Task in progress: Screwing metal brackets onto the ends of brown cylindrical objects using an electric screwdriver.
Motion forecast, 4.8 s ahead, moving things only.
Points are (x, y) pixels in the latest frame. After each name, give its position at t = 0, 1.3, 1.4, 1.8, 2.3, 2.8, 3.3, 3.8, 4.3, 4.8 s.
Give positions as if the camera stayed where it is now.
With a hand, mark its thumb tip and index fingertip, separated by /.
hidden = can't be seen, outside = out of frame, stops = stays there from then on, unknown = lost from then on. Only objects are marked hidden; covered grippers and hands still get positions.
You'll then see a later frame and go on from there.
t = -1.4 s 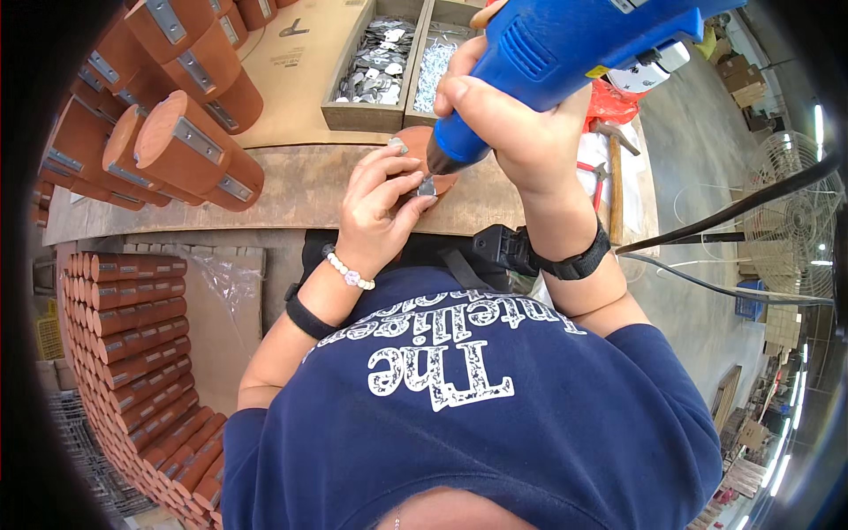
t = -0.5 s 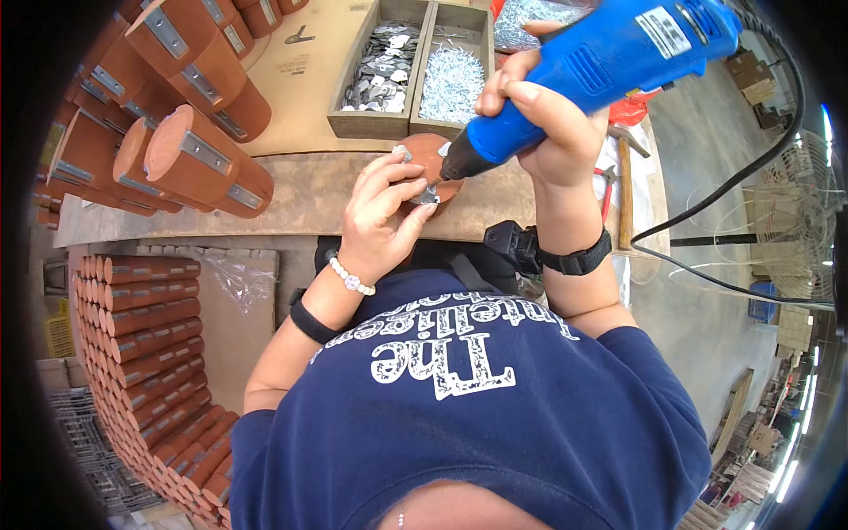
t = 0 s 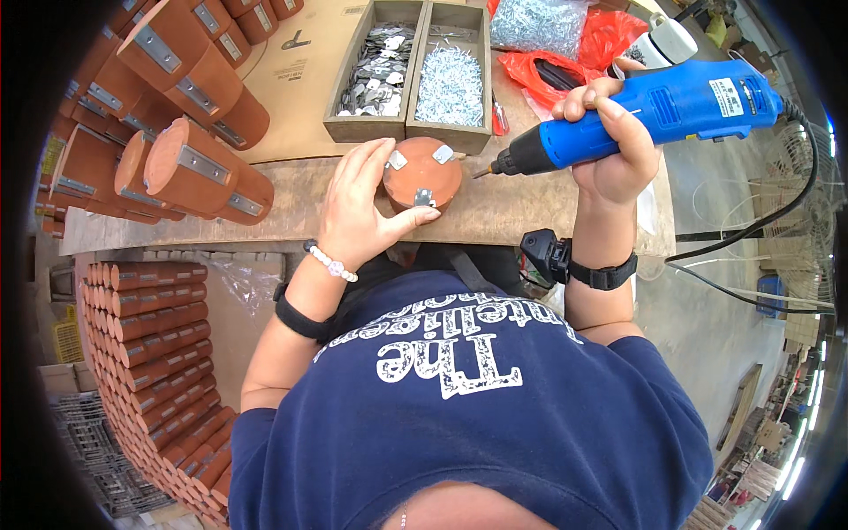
blue electric screwdriver: (636, 117) (602, 146) (595, 145) (578, 146) (556, 152) (558, 157) (562, 158) (554, 153) (553, 154) (551, 145)
brown cylinder with metal strips: (423, 176) (415, 189) (411, 191) (338, 36) outside outside outside outside stops
left hand: (429, 213)/(394, 142) (420, 223)/(389, 176) (417, 227)/(387, 182) (340, 71)/(302, 21) outside outside outside outside unknown
right hand: (614, 108)/(624, 59) (587, 131)/(595, 125) (580, 132)/(587, 125) (561, 134)/(567, 130) (539, 144)/(543, 141) (542, 149)/(546, 145) (546, 154)/(548, 150) (538, 149)/(541, 147) (545, 137)/(545, 138) (541, 128)/(542, 132)

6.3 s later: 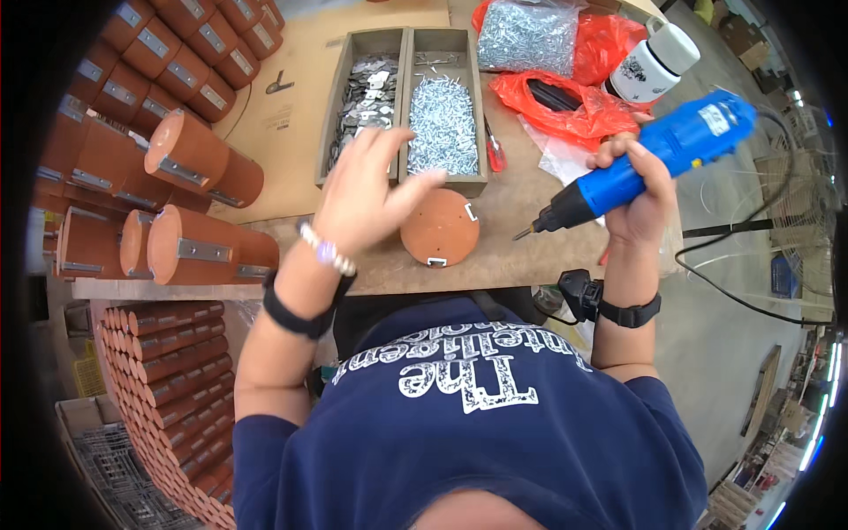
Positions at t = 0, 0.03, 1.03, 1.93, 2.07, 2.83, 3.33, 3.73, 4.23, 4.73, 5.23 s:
blue electric screwdriver: (640, 164) (643, 160) (691, 215) (664, 270) (660, 269) (637, 262) (626, 209) (649, 193) (666, 212) (693, 254) (713, 272)
small silver screw: hidden hidden hidden (445, 243) (444, 245) (440, 236) (437, 230) (442, 201) (462, 215) (482, 241) (515, 253)
left hand: (441, 197)/(413, 146) (437, 180)/(417, 141) (448, 135)/(446, 132) (447, 255)/(444, 239) (445, 259)/(443, 244) (451, 258)/(442, 252) (452, 244)/(447, 219) (370, 115)/(368, 101) (376, 123)/(372, 113) (375, 119)/(374, 104) (379, 105)/(384, 92)
right hand: (631, 146)/(629, 119) (633, 146)/(631, 114) (709, 206)/(712, 134) (710, 282)/(727, 159) (704, 282)/(721, 156) (685, 299)/(715, 138) (683, 233)/(682, 99) (707, 209)/(716, 102) (717, 223)/(724, 121) (741, 273)/(765, 175) (746, 284)/(769, 194)

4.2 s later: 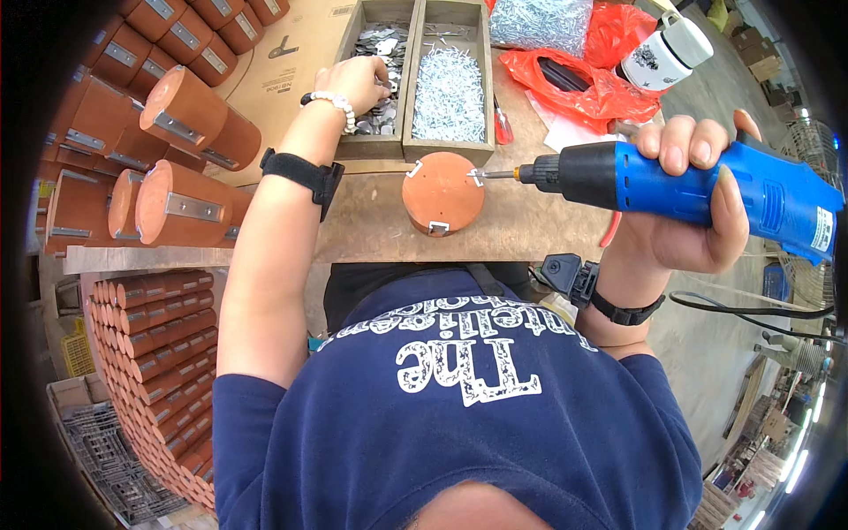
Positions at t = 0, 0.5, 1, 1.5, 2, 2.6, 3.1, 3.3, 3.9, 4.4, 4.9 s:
blue electric screwdriver: (684, 187) (709, 231) (726, 253) (726, 241) (701, 240) (732, 215) (713, 208) (684, 198) (661, 203) (641, 174) (605, 128)
small metal bracket plate: hidden hidden hidden hidden (431, 218) (432, 215) (444, 208) (451, 199) (448, 209) stops
small silver screw: (476, 175) (496, 201) (530, 216) (525, 213) (493, 238) (486, 223) (480, 211) (478, 207) (460, 224) (454, 220) hidden
left hand: (382, 91)/(378, 80) (380, 87)/(380, 73) (385, 74)/(391, 62) (373, 73)/(369, 67) (427, 205)/(445, 204) (444, 225)/(447, 162) (443, 220)/(431, 188) (447, 213)/(437, 193) (441, 221)/(438, 196) stops
right hand: (733, 202)/(742, 107) (755, 254)/(779, 161) (757, 266)/(780, 183) (761, 250)/(778, 168) (746, 253)/(763, 158) (694, 207)/(716, 134) (684, 204)/(709, 125) (701, 199)/(711, 109) (677, 204)/(687, 111) (597, 164)/(626, 72) (515, 133)/(550, 79)

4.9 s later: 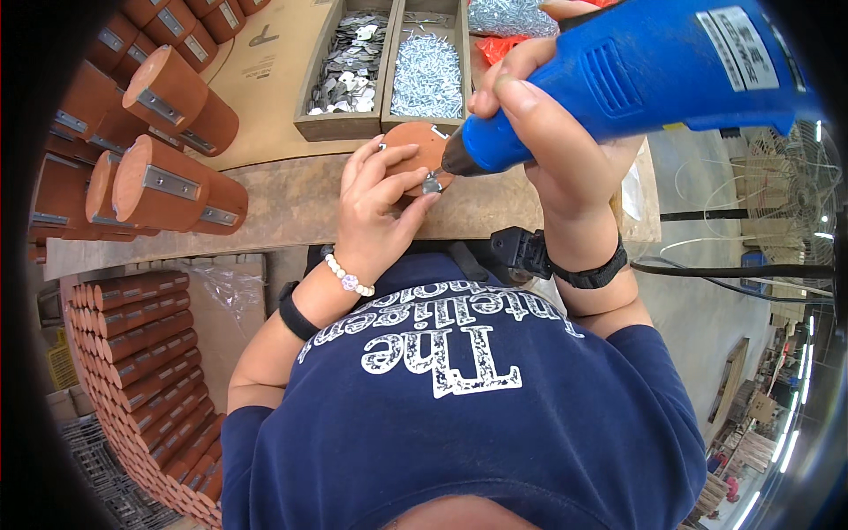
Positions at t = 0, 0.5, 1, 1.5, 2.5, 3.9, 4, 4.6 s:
blue electric screwdriver: (590, 82) (569, 65) (555, 68) (560, 77) (579, 76) (633, 88) (647, 95) (682, 140)
brown cylinder with metal strips: (415, 160) (415, 160) (415, 159) (417, 160) (421, 165) (428, 165) (428, 164) (430, 180)
small metal bracket plate: (431, 184) (432, 183) (432, 184) (433, 185) (427, 188) (427, 188) (426, 187) (411, 196)
left hand: (426, 197)/(422, 174) (426, 198)/(422, 175) (426, 198)/(421, 177) (426, 199)/(421, 175) (430, 208)/(420, 151) (436, 207)/(420, 160) (438, 207)/(420, 154) (411, 222)/(427, 127)
right hand: (504, 87)/(537, 39) (463, 92)/(514, 17) (465, 85)/(483, 79) (469, 97)/(507, 20) (491, 98)/(520, 19) (576, 78)/(601, 26) (598, 75)/(622, 28) (674, 125)/(688, 72)

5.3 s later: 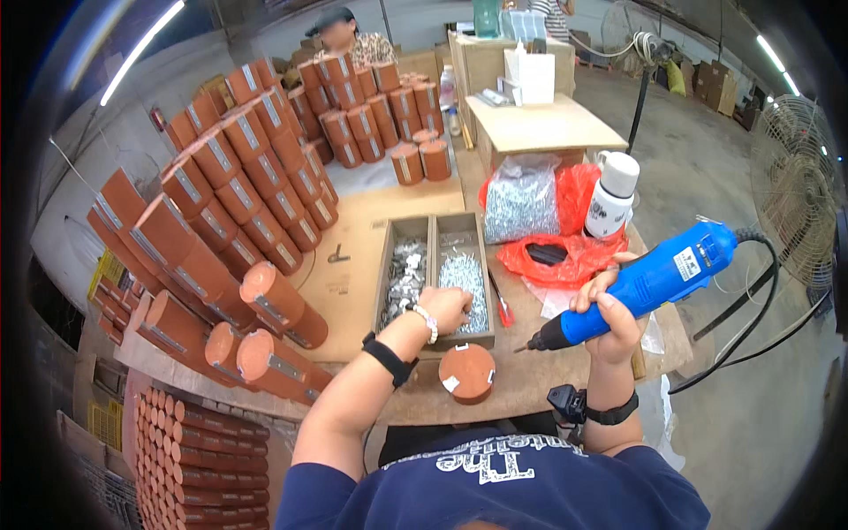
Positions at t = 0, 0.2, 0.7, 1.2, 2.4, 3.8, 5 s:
blue electric screwdriver: (628, 291) (642, 297) (650, 300) (659, 309) (655, 318) (629, 329) (639, 325)
small silver screw: hidden hidden hidden (486, 358) (486, 384) (493, 366) (505, 360)
left hand: (463, 320)/(462, 311) (471, 320)/(466, 315) (480, 318)/(475, 311) (481, 366)/(483, 360) (481, 385)/(484, 387) (471, 362)/(452, 323) (315, 489)/(277, 360)
right hand: (607, 299)/(622, 250) (605, 305)/(621, 259) (620, 306)/(637, 256) (625, 324)/(640, 261) (626, 346)/(637, 266) (644, 328)/(642, 255) (652, 320)/(659, 253)

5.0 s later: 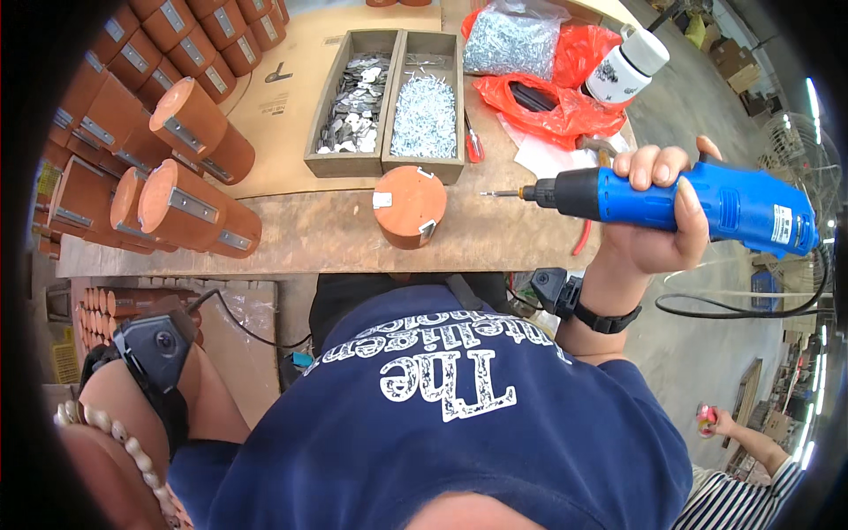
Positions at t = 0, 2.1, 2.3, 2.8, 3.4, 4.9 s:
right hand: (691, 203)/(710, 136) (664, 194)/(677, 131) (674, 199)/(686, 139) stops

